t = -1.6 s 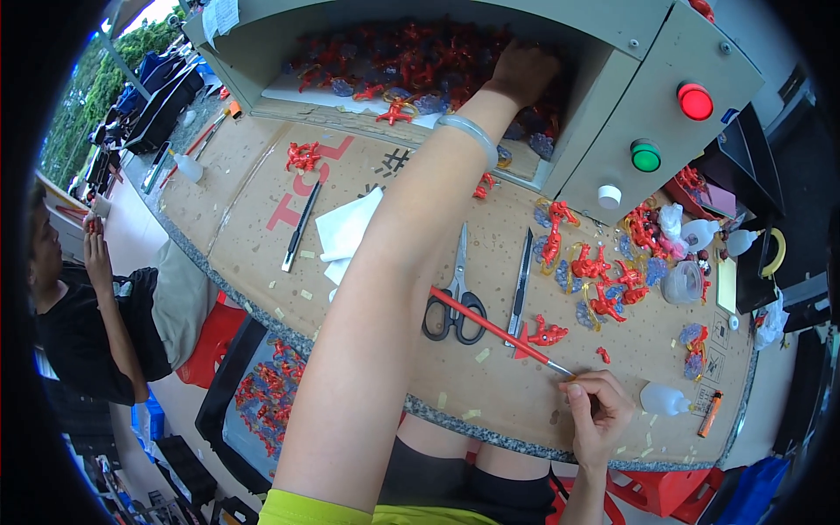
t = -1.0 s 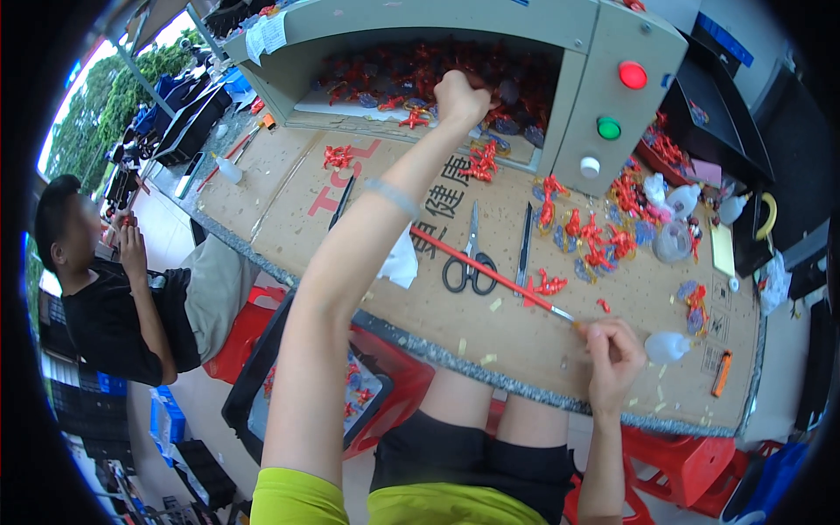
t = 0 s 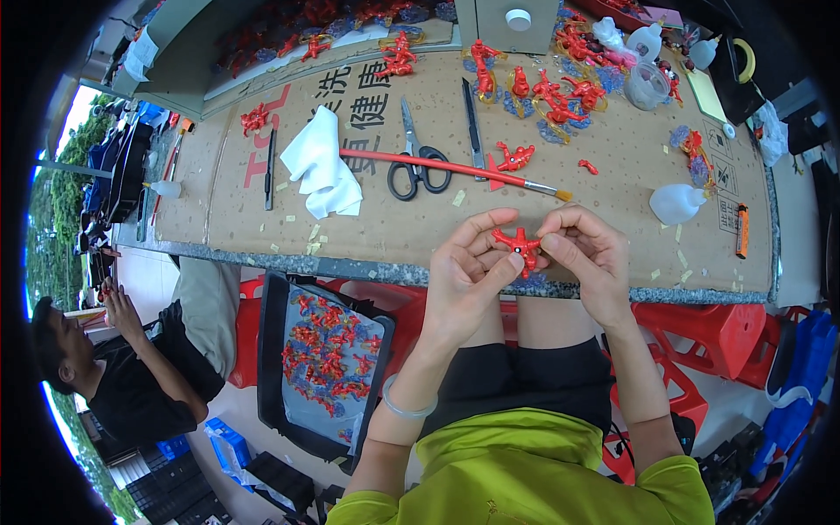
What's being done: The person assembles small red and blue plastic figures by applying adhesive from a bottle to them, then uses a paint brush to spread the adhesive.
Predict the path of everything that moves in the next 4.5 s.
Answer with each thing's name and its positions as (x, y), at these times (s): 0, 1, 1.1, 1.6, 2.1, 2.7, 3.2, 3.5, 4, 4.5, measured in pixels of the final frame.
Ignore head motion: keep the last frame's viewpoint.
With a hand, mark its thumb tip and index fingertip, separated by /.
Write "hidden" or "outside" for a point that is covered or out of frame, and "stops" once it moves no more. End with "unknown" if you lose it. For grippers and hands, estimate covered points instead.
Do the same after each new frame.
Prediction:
red figure with blue base: (521, 251) (528, 247) (521, 253) (508, 296) (502, 351) (505, 376) (514, 401) (513, 404) (448, 351) (465, 356)
left hand: (521, 260)/(512, 212) (535, 264)/(513, 218) (528, 263)/(510, 226) (505, 302)/(510, 269) (507, 362)/(500, 378) (498, 380)/(515, 399) (500, 405)/(515, 429) (497, 407)/(522, 429) (416, 346)/(451, 375) (444, 341)/(474, 344)
right hand: (549, 237)/(543, 232) (549, 244)/(545, 229) (544, 249)/(541, 230) (530, 302)/(540, 289) (516, 366)/(520, 377) (526, 378)/(538, 401) (533, 403)/(557, 421) (535, 407)/(563, 420) (530, 377)/(520, 389) (605, 199)/(604, 182)

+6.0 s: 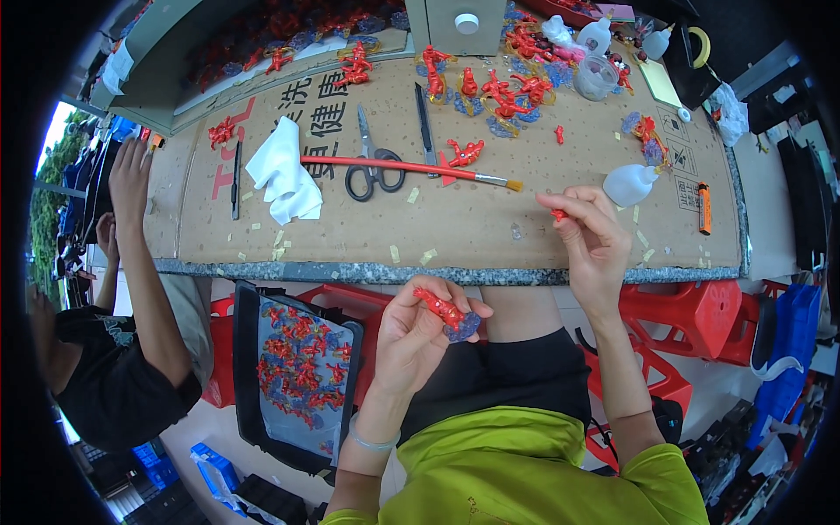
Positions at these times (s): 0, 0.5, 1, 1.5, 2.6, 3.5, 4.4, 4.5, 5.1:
red figure with blue base: (449, 315) (458, 299) (479, 238) (471, 244) (473, 249) stops
translucent glue bottle with yellow nozzle: (629, 184) (629, 184) (629, 184) (629, 191) (569, 267) (566, 265) (568, 263) (568, 264) (589, 256)
left hand: (434, 309)/(445, 297) (444, 294)/(457, 277) (471, 228)/(486, 217) (460, 232)/(475, 207) (464, 245)/(476, 211) stops
right hand: (552, 218)/(554, 204) (558, 236)/(556, 220) (604, 227)/(616, 208) (617, 193)/(644, 161) (545, 278)/(567, 243) (543, 277)/(564, 242) (544, 275)/(566, 241) (544, 275)/(567, 241) (568, 267)/(585, 228)

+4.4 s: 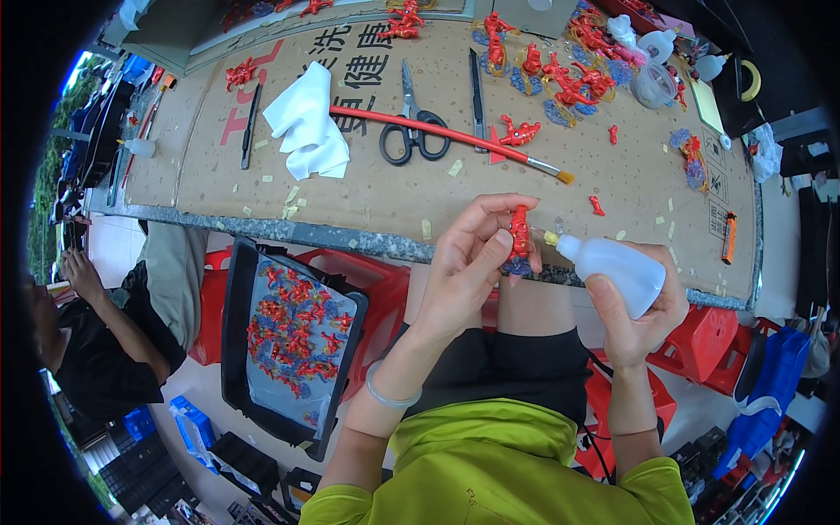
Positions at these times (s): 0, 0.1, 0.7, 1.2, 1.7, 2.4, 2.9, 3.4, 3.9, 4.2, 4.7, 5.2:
red figure with blue base: (518, 238) (519, 237) (518, 238) (512, 240) (505, 199) (528, 208) (540, 217) (539, 215) (538, 216) (539, 216) (542, 218) (554, 227)
translucent glue bottle with yellow nozzle: (617, 272) (617, 273) (637, 267) (671, 205) (678, 199) stops
small curved red plastic limb: (596, 205) (596, 205) (596, 205) (596, 205) (596, 205) (586, 201) (580, 225) (589, 217) (583, 225) (583, 221) (583, 226) (569, 233)
left hand: (513, 233)/(526, 198) (512, 232)/(525, 197) (511, 231)/(526, 199) (505, 233)/(515, 201) (494, 196)/(496, 155) (519, 204)/(525, 169) (534, 215)/(547, 181) (534, 213)/(545, 180) (533, 216)/(545, 182) (535, 214)/(543, 181) (538, 220)/(548, 186) (543, 227)/(554, 192)
right hand: (589, 279)/(616, 247) (589, 279)/(617, 247) (614, 275)/(635, 238) (655, 211)/(666, 184) (627, 256)/(647, 224) (592, 212)/(590, 192) (585, 226)/(583, 205) (584, 230)/(592, 203) (587, 234)/(587, 215) (590, 228)/(586, 209) (592, 233)/(591, 221) (568, 239)/(582, 233)

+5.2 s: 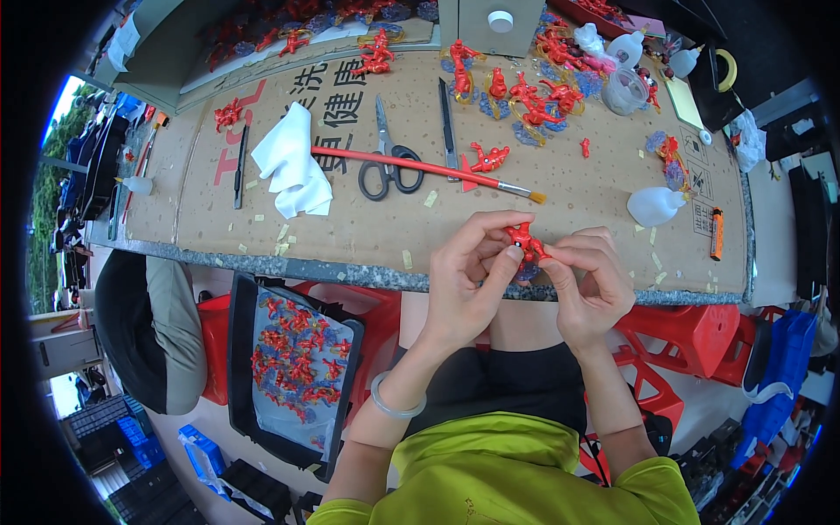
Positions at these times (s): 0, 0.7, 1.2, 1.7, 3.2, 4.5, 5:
red figure with blue base: (526, 248) (527, 251) (527, 252) (526, 250) (522, 258) (584, 208) (593, 197)
left hand: (516, 248)/(524, 213) (523, 258)/(528, 226) (520, 258)/(528, 230) (520, 256)/(529, 229) (520, 257)/(517, 245) (576, 207)/(568, 190) (557, 204)/(569, 177)
right hand: (542, 258)/(554, 251) (548, 251)/(553, 245) (551, 245)/(547, 246) (557, 255)/(548, 246) (546, 261)/(547, 243) (632, 263)/(646, 249) (694, 232)/(697, 217)

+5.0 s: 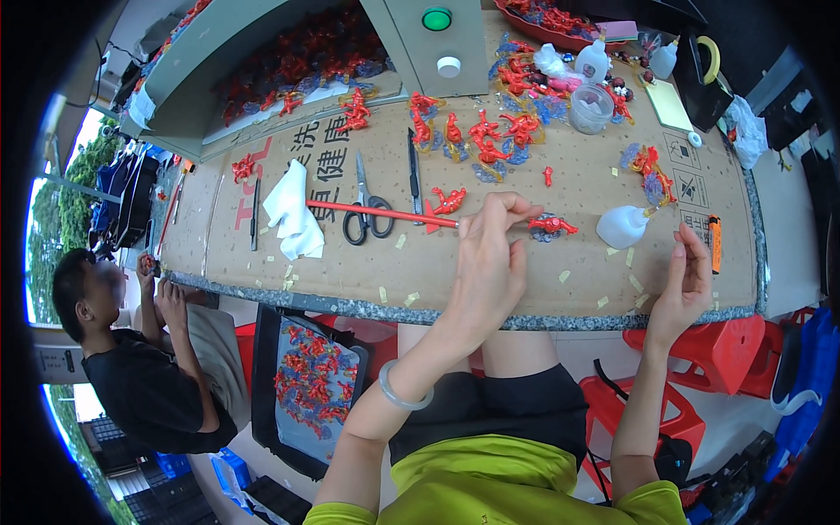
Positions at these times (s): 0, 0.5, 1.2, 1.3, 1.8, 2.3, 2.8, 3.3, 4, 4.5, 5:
red figure with blue and amber base: (454, 135) (454, 135) (423, 129) (435, 190) (430, 265) (435, 261) (434, 265) (453, 269) stops
translucent glue bottle with yellow nozzle: (622, 226) (622, 226) (622, 226) (622, 226) (631, 222) (634, 223) (666, 245) (575, 293) (523, 293) (515, 295) (512, 299)
left hand: (518, 236)/(521, 211) (422, 136)/(442, 107) (427, 132)/(418, 118) (432, 198)/(431, 175) (409, 260)/(434, 240) (436, 273)/(431, 238) (416, 259)/(443, 229) (431, 258)/(448, 242) stops
right hand: (681, 247)/(684, 230) (683, 243)/(686, 228) (663, 252)/(680, 220) (645, 267)/(668, 217) (626, 230)/(639, 206) (631, 226)/(642, 206) (677, 244)/(685, 211) (584, 307)/(594, 269) (507, 306)/(544, 262) (502, 303)/(532, 262) (500, 307)/(528, 266)

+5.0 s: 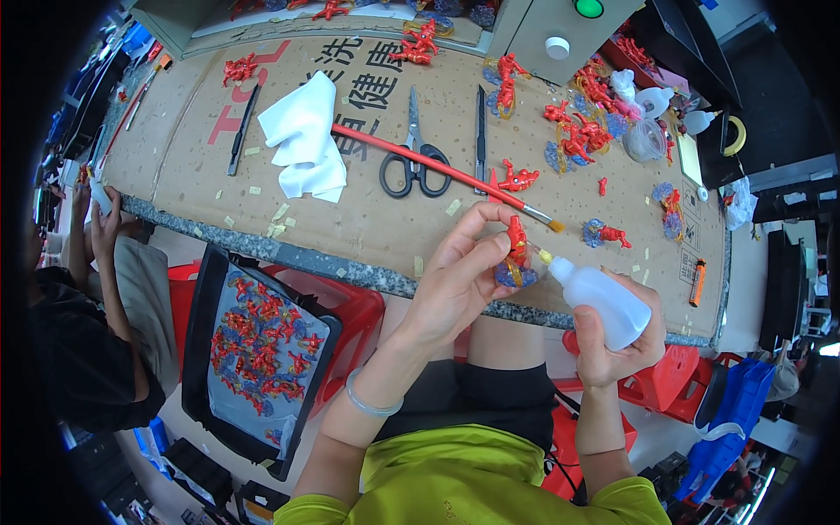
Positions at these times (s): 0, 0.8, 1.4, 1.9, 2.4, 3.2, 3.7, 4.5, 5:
red figure with blue and amber base: (516, 251) (516, 251) (517, 252) (516, 252) (529, 252) (522, 259) (521, 260) (520, 263) (524, 270)
translucent glue bottle with yellow nozzle: (604, 303) (604, 301) (605, 304) (657, 284) (676, 253) (699, 258) stops
small red plastic limb: (602, 186) (602, 186) (602, 186) (602, 186) (602, 186) (604, 191) (607, 191) (621, 253) (571, 278)
right hand: (572, 307)/(612, 273) (571, 305)/(611, 271) (575, 311)/(609, 273) (645, 304)/(659, 261) (666, 253)/(678, 236) (617, 196)/(610, 180) (620, 192)/(626, 185) (626, 258)/(631, 249) (570, 288)/(573, 263)

